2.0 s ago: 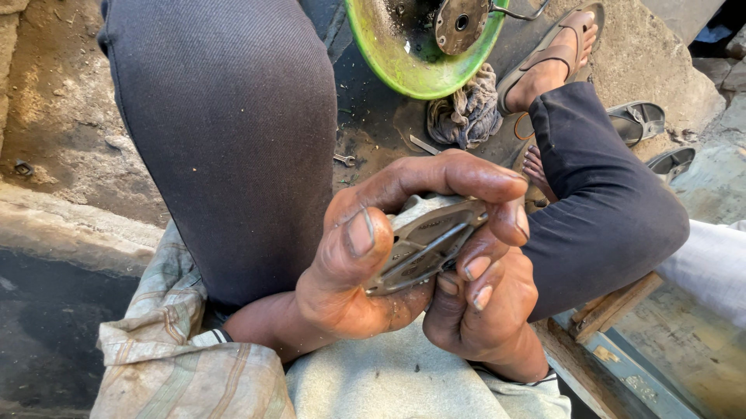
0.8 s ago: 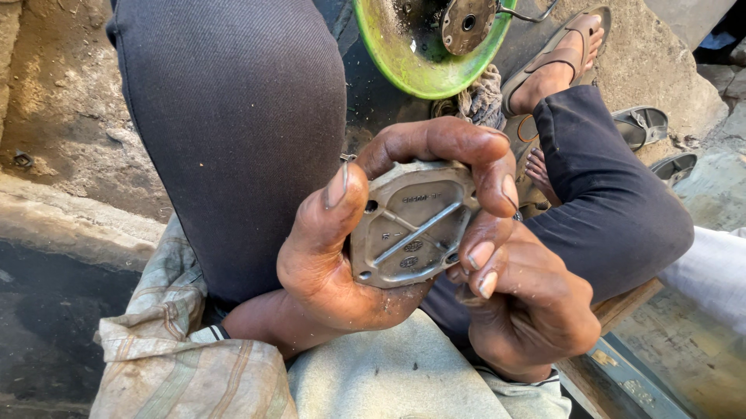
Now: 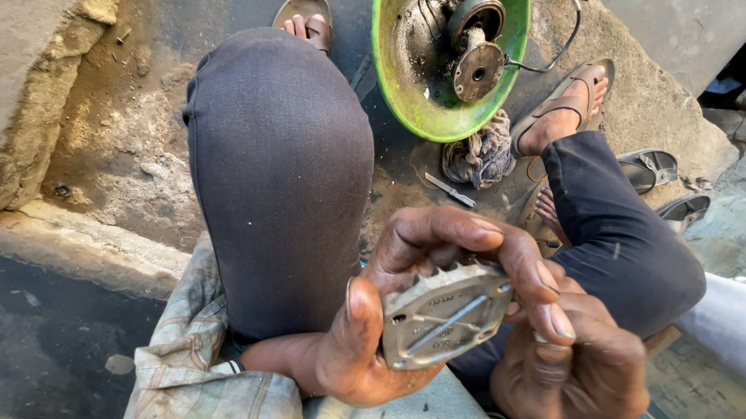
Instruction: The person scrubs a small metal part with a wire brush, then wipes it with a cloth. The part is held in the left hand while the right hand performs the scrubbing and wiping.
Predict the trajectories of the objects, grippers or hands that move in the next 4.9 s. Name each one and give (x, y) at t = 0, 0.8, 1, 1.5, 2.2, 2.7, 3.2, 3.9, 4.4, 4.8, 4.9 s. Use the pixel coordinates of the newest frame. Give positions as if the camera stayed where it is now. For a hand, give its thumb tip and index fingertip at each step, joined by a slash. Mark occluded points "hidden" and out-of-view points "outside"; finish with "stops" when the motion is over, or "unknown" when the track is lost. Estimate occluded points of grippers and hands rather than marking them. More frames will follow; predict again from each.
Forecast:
ribbed metal cover plate: (445, 318) (456, 311) (454, 302) (458, 289) (450, 275) (458, 275) (453, 277) (456, 289) (447, 287) stops
small thin metal scraper blade: hidden (481, 325) (476, 320) (477, 319) (471, 313) (481, 306) (483, 330) (490, 312) (469, 311) stops
left hand: (347, 280)/(472, 248) (402, 297)/(496, 275) (398, 275)/(490, 265) (407, 243)/(497, 231) (409, 221)/(501, 230) (419, 215)/(508, 225) (402, 217)/(496, 228) (401, 250)/(511, 227) (388, 242)/(499, 225) (382, 254)/(486, 234) (382, 252)/(487, 235)
right hand: (556, 346)/(551, 318) (510, 312)/(520, 295) (505, 300)/(516, 293) (491, 297)/(508, 292) (479, 311)/(494, 288) (488, 304)/(503, 286) (482, 311)/(504, 303) (516, 304)/(526, 287) (508, 297)/(500, 311) (495, 298)/(491, 312) (486, 299)/(491, 307)

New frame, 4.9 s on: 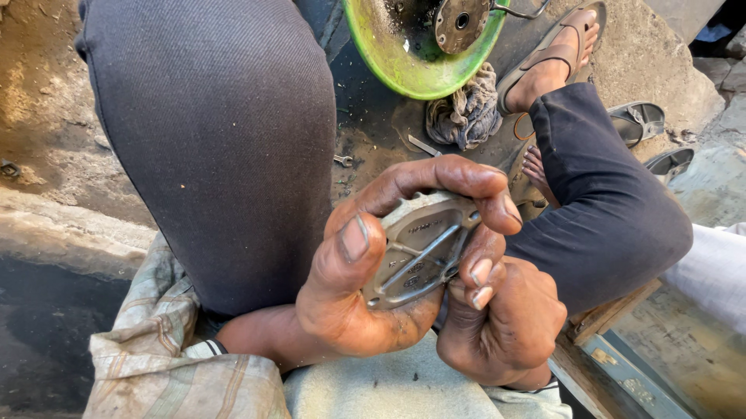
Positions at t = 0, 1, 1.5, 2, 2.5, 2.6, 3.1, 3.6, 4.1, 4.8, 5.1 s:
ribbed metal cover plate: (421, 250) (418, 267) (420, 260) (427, 273) (423, 271) (423, 263) (423, 262) (418, 264) (442, 241) (452, 229) (451, 229)
left hand: (348, 215)/(470, 192) (349, 251)/(466, 222) (346, 230)/(474, 206) (356, 258)/(495, 219) (351, 256)/(491, 214) (353, 251)/(492, 209) (350, 245)/(489, 196) (354, 240)/(488, 199) (400, 185)/(515, 176) (420, 187)/(521, 130) (381, 142)/(509, 149)
right hand: (471, 263)/(476, 271) (473, 261)/(479, 285) (473, 269)/(481, 280) (497, 275)/(495, 287) (473, 270)/(484, 292) (475, 266)/(488, 291) (478, 261)/(492, 278) (477, 268)/(494, 267) (465, 260)/(483, 257) (501, 283)/(500, 270) (465, 286)/(473, 272)

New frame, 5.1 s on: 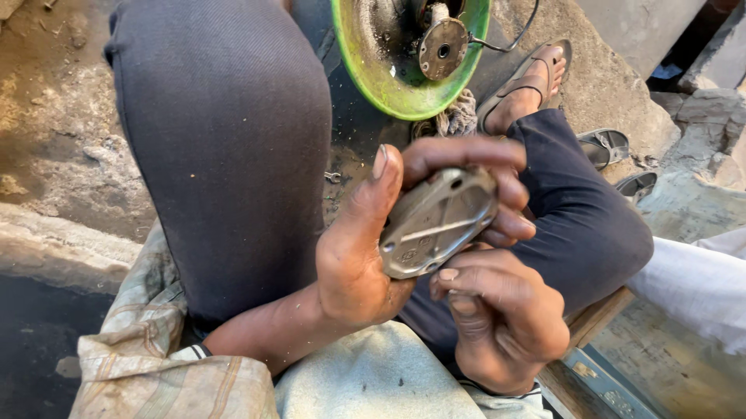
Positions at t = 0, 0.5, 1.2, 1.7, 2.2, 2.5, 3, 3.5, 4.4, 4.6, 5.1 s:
ribbed metal cover plate: (438, 222) (415, 225) (416, 234) (416, 234) (414, 229) (414, 230) (409, 234) (407, 234) (405, 246) (406, 252) (405, 257)
small thin metal scraper blade: (437, 279) (429, 281) (421, 290) (428, 283) (421, 283) (413, 285) (417, 306) (435, 296) (426, 285) (428, 285) hidden
left hand: (376, 143)/(488, 153) (365, 154)/(457, 199) (383, 169)/(466, 199) (385, 166)/(467, 192) (384, 161)/(450, 194) (387, 169)/(450, 193) (378, 182)/(445, 200) (367, 208)/(442, 206) (375, 253)/(441, 229) (376, 242)/(442, 231) (365, 248)/(424, 237)
right hand: (451, 282)/(458, 270) (442, 269)/(459, 270) (432, 280)/(446, 279) (434, 279)/(452, 280) (425, 277)/(443, 276) (416, 284)/(431, 285) (430, 298)/(443, 289) (440, 279)/(460, 283) (425, 283)/(452, 281) (423, 283)/(449, 274) (424, 289)/(455, 281)

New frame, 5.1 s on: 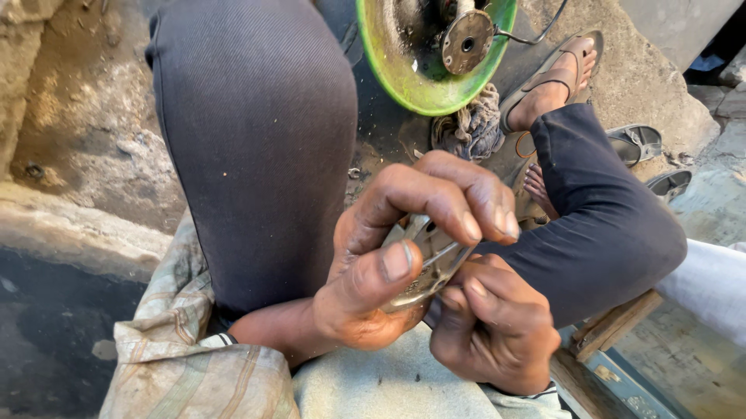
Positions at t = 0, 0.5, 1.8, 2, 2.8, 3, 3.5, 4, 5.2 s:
ribbed metal cover plate: (431, 258) (460, 231) (745, 102) outside outside outside outside outside hidden
small thin metal scraper blade: hidden hidden (500, 221) (530, 232) (496, 213) (510, 222) (504, 223) (495, 229) (498, 241)
left hand: (392, 249)/(451, 238) (427, 173)/(481, 175) outside outside (728, 104)/outside unknown
right hand: (446, 289)/(478, 282) (435, 247)/(465, 269) (584, 218)/(625, 233) (626, 223)/(659, 237) (572, 213)/(599, 243) (600, 220)/(628, 240) (597, 223)/(626, 248) (587, 220)/(616, 256) (584, 244)/(641, 261)

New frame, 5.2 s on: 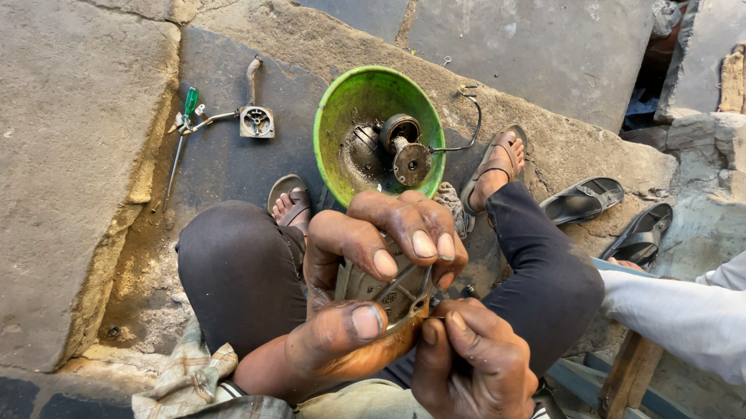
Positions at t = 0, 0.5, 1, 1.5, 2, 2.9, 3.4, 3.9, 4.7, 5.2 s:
ribbed metal cover plate: (385, 289) (391, 295) (396, 295) (389, 295) (394, 302) (312, 232) (324, 148) (407, 157) (429, 219) (417, 204)
small thin metal scraper blade: (435, 317) (443, 307) (441, 308) (449, 319) hidden hidden (413, 270) stops
dirty grey cloth rag: (453, 207) (453, 207) (453, 207) (453, 207) (453, 207) (453, 207) (453, 196) (510, 190) (525, 184) (479, 244)
left hand: (364, 318)/(378, 269) (377, 329)/(401, 285) (385, 327)/(408, 275) (373, 329)/(397, 276) (386, 340)/(416, 290) (244, 229)/(296, 178) (262, 113)/(335, 89) (359, 110)/(426, 98) (407, 168)/(443, 175) (362, 146)/(415, 135)
right hand: (435, 314)/(464, 318) (448, 311)/(476, 314) (438, 310)/(463, 327) (455, 318)/(483, 319) (450, 312)/(475, 325) (393, 248)/(392, 230) (428, 224)/(474, 192) (552, 187)/(534, 184) (504, 156)/(538, 119) (404, 246)/(385, 221)

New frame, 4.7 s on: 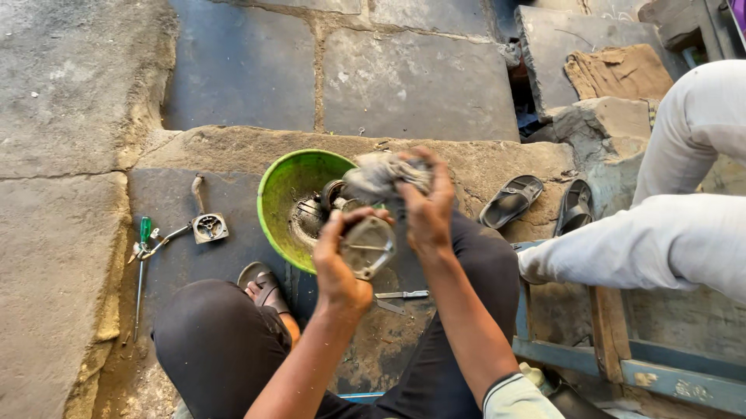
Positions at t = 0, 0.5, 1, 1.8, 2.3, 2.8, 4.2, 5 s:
ribbed metal cover plate: (366, 247) (349, 236) (329, 224) (333, 225) (334, 224) hidden (216, 239) (220, 245)
dirty grey cloth rag: (387, 180) (332, 217) (373, 293) (336, 253) (425, 257) (337, 229) (420, 256) (419, 257)
left hand: (332, 212)/(364, 208) (289, 206)/(329, 185) (284, 192)/(325, 193) (294, 193)/(338, 199) (276, 194)/(333, 172) (313, 208)/(368, 176) (145, 237)/(192, 201) (137, 242)/(194, 200)
right hand: (402, 178)/(414, 144) (353, 276)/(329, 261) (392, 256)/(369, 246) (375, 264)/(364, 266) (456, 275)/(443, 215) (357, 287)/(331, 259) (395, 262)/(401, 261) (378, 290)/(384, 279)

